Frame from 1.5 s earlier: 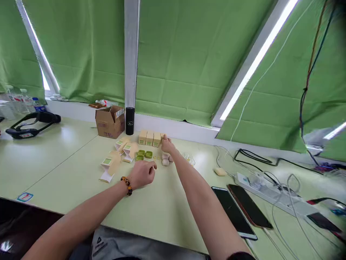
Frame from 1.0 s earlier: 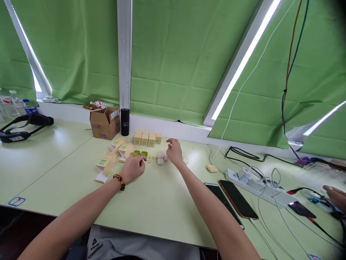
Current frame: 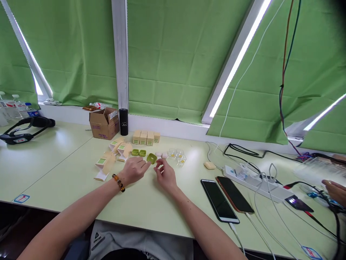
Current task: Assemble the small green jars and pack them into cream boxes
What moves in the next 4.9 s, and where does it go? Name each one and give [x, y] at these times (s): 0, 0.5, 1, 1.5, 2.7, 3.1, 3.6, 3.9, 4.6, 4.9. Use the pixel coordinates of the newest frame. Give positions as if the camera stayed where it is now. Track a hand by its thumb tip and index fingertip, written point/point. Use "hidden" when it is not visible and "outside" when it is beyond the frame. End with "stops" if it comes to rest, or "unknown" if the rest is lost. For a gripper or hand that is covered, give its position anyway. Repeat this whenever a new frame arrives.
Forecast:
green square jar lid: [152, 158] [155, 159] [155, 162] [145, 160] [145, 158] [147, 160] [153, 165] [153, 167] stops
small gold ring fitting: hidden hidden hidden hidden [161, 163] [159, 165] [158, 166] [156, 167] stops
left hand: [146, 164]/[148, 167] [153, 162]/[152, 164] [150, 162]/[151, 157] [144, 160]/[152, 157] [150, 165]/[151, 153] [152, 166]/[150, 156] [153, 170]/[156, 160] [154, 171]/[156, 162] [155, 173]/[158, 163] [156, 174]/[158, 164]
right hand: [156, 168]/[156, 163] [155, 169]/[160, 159] [155, 168]/[157, 158] [157, 166]/[157, 157] [163, 162]/[165, 161] [159, 165]/[158, 162] [159, 167]/[157, 165] [159, 169]/[156, 167] stops

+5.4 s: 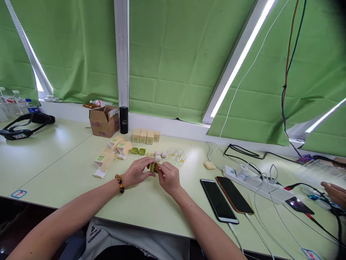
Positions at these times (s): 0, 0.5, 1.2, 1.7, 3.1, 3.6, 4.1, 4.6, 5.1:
left hand: [156, 174]/[158, 164] [156, 174]/[158, 163] [154, 168]/[153, 155] [151, 162]/[151, 164] [150, 158]/[148, 162] [154, 169]/[156, 156] stops
right hand: [159, 167]/[155, 169] [157, 168]/[154, 168] [157, 168]/[156, 157] [157, 168]/[158, 158] [157, 166]/[159, 157] [159, 169]/[158, 157] [158, 170]/[153, 164] [159, 170]/[153, 164] [158, 170]/[155, 162]

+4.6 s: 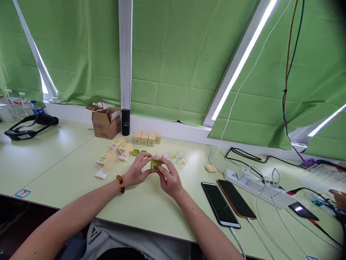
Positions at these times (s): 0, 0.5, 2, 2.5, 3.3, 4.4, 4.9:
green square jar lid: [156, 165] [156, 165] [154, 165] [147, 154] [147, 152] [153, 156] [154, 158]
left hand: [153, 170]/[156, 158] [154, 170]/[156, 158] [156, 170]/[156, 160] [148, 158]/[148, 150] [148, 155]/[147, 146] [153, 159]/[155, 152] [155, 162]/[156, 152]
right hand: [160, 172]/[154, 166] [160, 172]/[156, 164] [156, 171]/[157, 160] [164, 164]/[160, 157] [164, 158]/[160, 155] [160, 159]/[160, 155] [159, 160]/[158, 158]

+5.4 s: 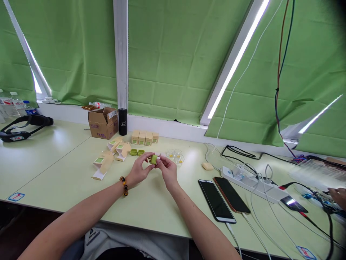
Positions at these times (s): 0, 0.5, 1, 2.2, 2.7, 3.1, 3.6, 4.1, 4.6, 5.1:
green square jar lid: [154, 159] [151, 157] [152, 159] [150, 158] [151, 158] [151, 159] [153, 159] [154, 159] [147, 151] [144, 151]
small gold ring fitting: hidden hidden hidden hidden hidden hidden [151, 163] [150, 161] [142, 153] [139, 151]
clear square jar: [180, 161] [180, 161] [180, 161] [180, 161] [180, 161] [180, 161] [180, 161] [180, 161] [177, 163] [163, 157]
left hand: [155, 165]/[155, 154] [154, 162]/[153, 150] [153, 158]/[156, 162] [155, 159]/[158, 158] [157, 163]/[157, 159] [155, 161]/[157, 162] [150, 164]/[154, 153] [151, 162]/[155, 153] [148, 155]/[145, 149] [144, 151]/[144, 147]
right hand: [157, 159]/[156, 157] [155, 160]/[156, 158] [156, 164]/[155, 156] [156, 165]/[152, 157] [156, 166]/[154, 154] [155, 165]/[154, 155] [156, 161]/[163, 153] [163, 157]/[161, 154] [176, 164]/[178, 161] [162, 160]/[170, 151]

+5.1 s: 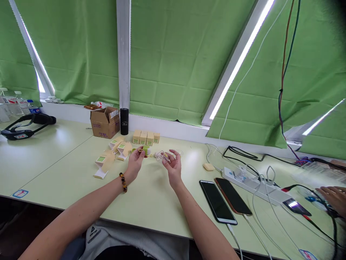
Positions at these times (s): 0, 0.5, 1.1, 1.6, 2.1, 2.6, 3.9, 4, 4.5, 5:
green square jar lid: [145, 150] [146, 151] [148, 152] [152, 155] [153, 156] [155, 158] [155, 156] [156, 157] [157, 156] [161, 154]
small gold ring fitting: [141, 150] [141, 151] [144, 152] [147, 154] [148, 154] hidden [155, 151] [155, 151] [157, 152] [161, 150]
clear square jar: [164, 157] [163, 160] [160, 158] [157, 160] [157, 160] [157, 161] [156, 161] [156, 161] [158, 160] [161, 159]
left hand: [145, 150]/[145, 147] [145, 149]/[147, 152] [146, 150]/[150, 154] [151, 154]/[152, 157] [152, 156]/[153, 157] [153, 157]/[154, 158] [154, 159]/[153, 154] [154, 159]/[154, 154] [151, 157]/[153, 152] [147, 154]/[148, 153]
right hand: [163, 159]/[171, 151] [169, 154]/[161, 159] [157, 163]/[162, 155] [155, 165]/[161, 156] [155, 166]/[160, 156] [154, 166]/[160, 157] [157, 162]/[158, 153] [157, 162]/[159, 154] [156, 163]/[159, 153] [166, 159]/[161, 153]

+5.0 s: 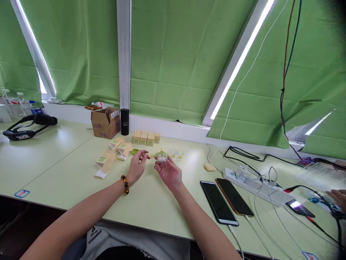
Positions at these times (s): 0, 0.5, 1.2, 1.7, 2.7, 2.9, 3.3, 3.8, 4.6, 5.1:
green square jar lid: [161, 155] [156, 161] [152, 165] [154, 165] [154, 165] hidden hidden hidden hidden hidden
small gold ring fitting: [162, 150] [155, 157] hidden hidden hidden hidden hidden hidden hidden hidden
clear square jar: [161, 159] [157, 165] [152, 169] [152, 169] hidden hidden hidden hidden hidden hidden
open cream box with flaps: [125, 150] [125, 150] [125, 150] [127, 149] [157, 147] [155, 153] [156, 153] [153, 168] [150, 154] [152, 157]
left hand: [147, 154]/[148, 153] [155, 167]/[154, 158] [142, 158]/[144, 151] [128, 148]/[124, 141] [155, 158]/[156, 150] [152, 162]/[152, 151] [152, 160]/[149, 148] [148, 167]/[151, 168] [150, 158]/[139, 143] [150, 155]/[148, 149]
right hand: [167, 159]/[161, 153] [153, 168]/[157, 159] [155, 172]/[155, 162] [153, 169]/[157, 157] [154, 168]/[156, 152] [156, 167]/[159, 152] [159, 163]/[159, 157] [162, 166]/[167, 155] [158, 165]/[162, 153] [159, 163]/[158, 154]

